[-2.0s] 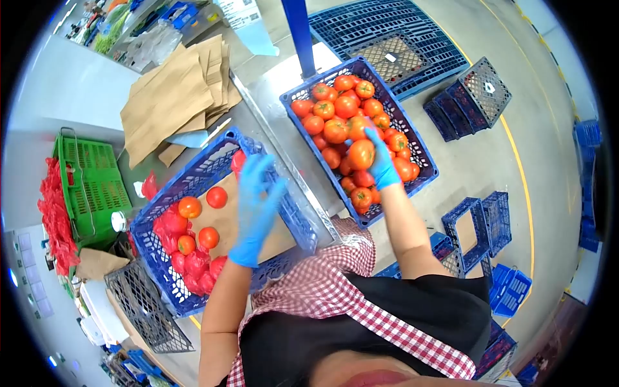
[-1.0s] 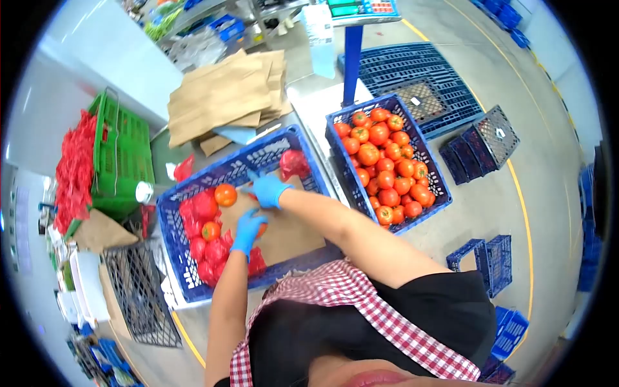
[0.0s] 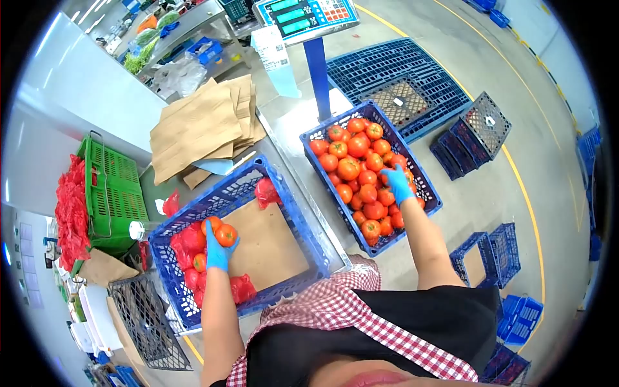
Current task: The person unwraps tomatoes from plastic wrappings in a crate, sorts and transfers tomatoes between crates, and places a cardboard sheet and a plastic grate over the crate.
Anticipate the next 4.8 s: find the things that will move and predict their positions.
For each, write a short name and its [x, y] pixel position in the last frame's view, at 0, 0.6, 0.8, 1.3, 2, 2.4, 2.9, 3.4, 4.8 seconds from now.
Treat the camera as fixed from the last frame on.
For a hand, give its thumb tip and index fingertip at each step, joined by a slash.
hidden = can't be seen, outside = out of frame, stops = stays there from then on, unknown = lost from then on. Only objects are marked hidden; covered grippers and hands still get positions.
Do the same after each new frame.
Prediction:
red tomato: [225, 235] [343, 223] [359, 212] [363, 210] hidden hidden hidden hidden hidden
orange-red tomato: [211, 226] [336, 197] [361, 190] hidden hidden hidden hidden hidden hidden
plump red tomato: [240, 288] [240, 288] [240, 288] [240, 288] [239, 283] [244, 264] [312, 178] [356, 171] hidden
red plastic wrapper: [241, 288] [241, 288] [241, 288] [241, 288] [243, 280] [229, 248] [230, 278] [236, 291] [229, 274]
large red tomato: [192, 239] [192, 239] [192, 239] [192, 239] [192, 239] [192, 239] [192, 239] [192, 239] [235, 237]
red plastic wrapper: [192, 238] [192, 238] [192, 238] [192, 238] [192, 238] [192, 238] [192, 238] [192, 238] [232, 235]
left hand: [206, 223]/[220, 223] [344, 214]/[320, 195] [345, 226]/[330, 197] [249, 248]/[246, 238] [246, 282]/[235, 270] [223, 252]/[230, 251] [218, 264]/[215, 243] [225, 267]/[225, 272] [219, 236]/[234, 228]
right hand: [380, 170]/[387, 164] [348, 196]/[329, 194] [377, 188]/[349, 190] [363, 201]/[360, 202] [300, 217]/[297, 205] [252, 241]/[240, 245] [322, 165]/[308, 164] [356, 158]/[351, 160] [244, 248]/[246, 221]

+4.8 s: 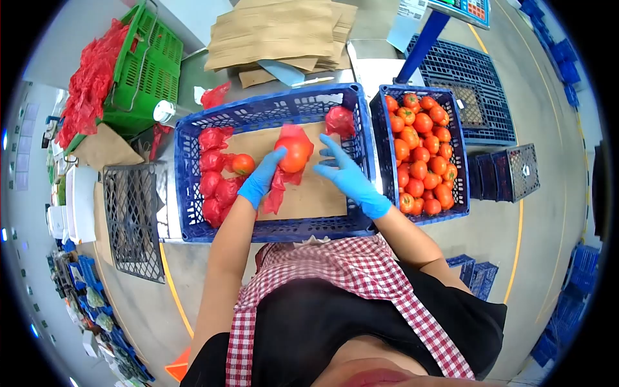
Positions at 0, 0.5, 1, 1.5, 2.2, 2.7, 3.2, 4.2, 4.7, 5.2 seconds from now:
tomato with green stem: [243, 164] [243, 164] [243, 164] [243, 164] [243, 164] [243, 164] [243, 164] [255, 154] [373, 165] [468, 191]
red plastic wrapper: [275, 193] [373, 219] [314, 200] [275, 219] [281, 225] [271, 222] [285, 220] [253, 210] [356, 224] [321, 234]
large red tomato: [293, 154] [378, 172] [413, 173] [433, 198] [430, 202] [430, 202] [426, 208] stops
red plastic wrapper: [293, 150] [366, 160] [296, 153] [259, 189] [268, 213] [265, 203] [285, 202] [258, 195] [334, 209] [303, 224]
left hand: [283, 144]/[295, 143] [338, 154]/[344, 147] [272, 135]/[269, 118] [238, 178]/[241, 175] [284, 210]/[272, 197] [274, 200]/[266, 199] [289, 201]/[282, 205] [263, 165]/[243, 145] [351, 162]/[354, 173] [307, 181]/[311, 195]
right hand: [314, 169]/[323, 140] [415, 154]/[382, 142] [441, 166]/[416, 153] [439, 197]/[457, 190] [448, 192]/[454, 188] [441, 204]/[453, 192] [424, 215]/[430, 195] [405, 141]/[411, 125] [375, 185]/[376, 141] [461, 188]/[474, 187]

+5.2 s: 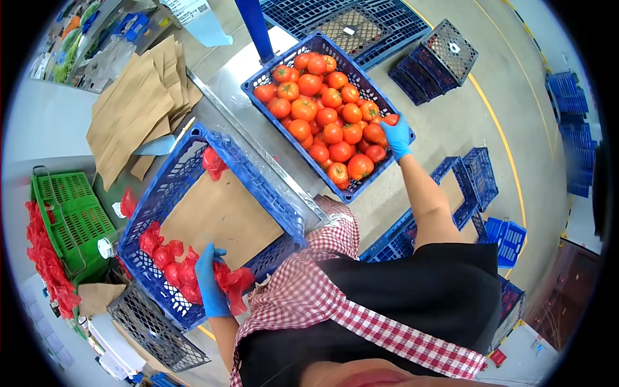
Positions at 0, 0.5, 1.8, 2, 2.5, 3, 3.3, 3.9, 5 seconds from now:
tomato with green stem: [391, 122] [396, 134] stops
red plastic wrapper: [236, 288] [237, 284] [201, 268] [189, 265] [207, 253] [218, 272] [223, 283] [211, 304] [234, 276]
red plastic wrapper: [230, 279] [229, 277] [190, 266] [188, 263] [205, 253] [214, 268] [218, 278] [201, 295] [231, 272]
orange tomato with stem: [213, 161] [213, 161] [213, 161] [213, 161] [215, 165] [195, 233] [200, 234] [226, 231] [326, 94]
red plastic wrapper: [213, 163] [213, 163] [213, 163] [213, 163] [212, 168] [196, 232] [194, 247] [177, 274] [230, 271]
left hand: [208, 248]/[221, 253] [208, 251]/[219, 252] [187, 262]/[181, 258] [195, 275]/[179, 263] [204, 261]/[198, 257] [195, 253]/[192, 231] [190, 259]/[198, 242] [176, 293]/[171, 270] [227, 275]/[222, 266]
right hand: [381, 123]/[395, 112] [402, 136]/[400, 128] [222, 264]/[200, 238] [234, 235]/[227, 219] [213, 176]/[196, 163] [194, 230]/[188, 218] [186, 258]/[160, 246] [232, 214]/[211, 222] [322, 95]/[322, 87]

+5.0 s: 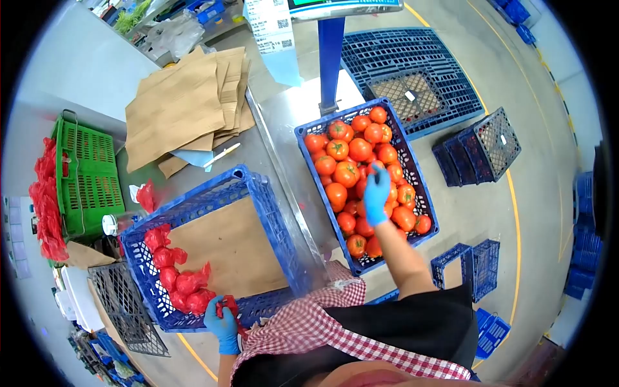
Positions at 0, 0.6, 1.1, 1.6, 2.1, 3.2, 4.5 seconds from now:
red plastic wrapper: [230, 312] [220, 318] [103, 299] [59, 199] hidden hidden hidden
red plastic wrapper: [228, 308] [222, 315] [101, 297] [58, 198] hidden hidden hidden
red plastic wrapper: [227, 306] [218, 320] [94, 304] [55, 200] hidden hidden hidden
black plastic grate: [124, 310] [124, 310] [124, 310] [124, 310] [124, 310] [134, 316] [81, 163]
left hand: [224, 309]/[222, 299] [211, 280]/[215, 287] [84, 286]/[88, 286] [64, 206]/[52, 188] [57, 212]/[60, 200] [148, 359]/[149, 354] [117, 328]/[119, 322]
right hand: [372, 173]/[374, 165] [233, 327]/[210, 303] [156, 313]/[137, 292] [181, 305]/[177, 289] [200, 313]/[196, 299] [95, 250]/[98, 230] [71, 291]/[72, 277]

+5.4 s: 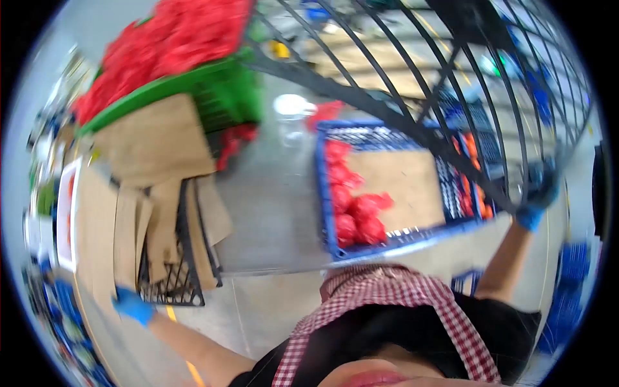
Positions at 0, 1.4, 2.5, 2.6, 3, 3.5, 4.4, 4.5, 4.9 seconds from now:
brown cardboard sheet: [97, 237] [466, 178] [460, 176] stops
black plastic grate: [464, 29] [528, 240] [469, 173] [464, 177] [456, 179] [457, 180] [458, 183] [460, 182] [466, 180]
left hand: [113, 291]/[111, 280] [453, 156]/[454, 154] [465, 162]/[462, 161] [458, 165]/[454, 163] [450, 171]/[444, 169] [449, 170]/[446, 173] [450, 140]/[441, 140] [446, 132]/[438, 137] [441, 132]/[437, 138]
right hand: [555, 166]/[554, 144] [545, 281]/[545, 276] [498, 208]/[499, 206] [494, 198]/[494, 194] [486, 190]/[483, 188] [482, 163]/[478, 166] [473, 145]/[473, 143] [474, 143]/[476, 138] [446, 122]/[445, 124]

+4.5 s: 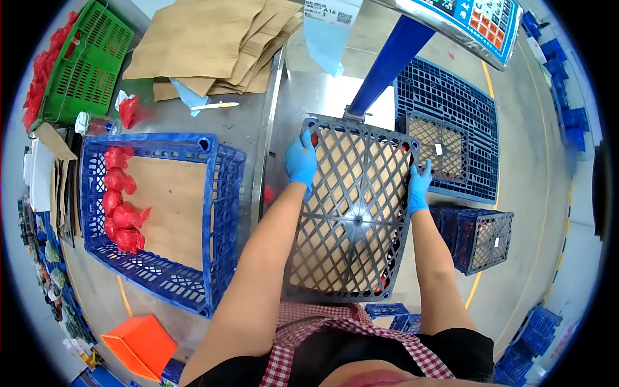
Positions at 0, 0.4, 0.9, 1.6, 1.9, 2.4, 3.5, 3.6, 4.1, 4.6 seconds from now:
left hand: [309, 134]/[303, 140] [305, 133]/[302, 140] [304, 134]/[301, 141] [304, 133]/[301, 139] [302, 155]/[294, 155] [298, 197]/[292, 201] [310, 293]/[314, 294] [311, 294]/[314, 294] [312, 294]/[311, 289] [289, 290]/[300, 288]
right hand: [412, 164]/[423, 157] [326, 115]/[335, 117] [312, 120]/[324, 122] [316, 114]/[323, 118] [372, 124]/[383, 113] [411, 207]/[408, 207] [356, 302]/[348, 301] [351, 294]/[342, 294] [345, 297]/[342, 299] [299, 291]/[289, 276]

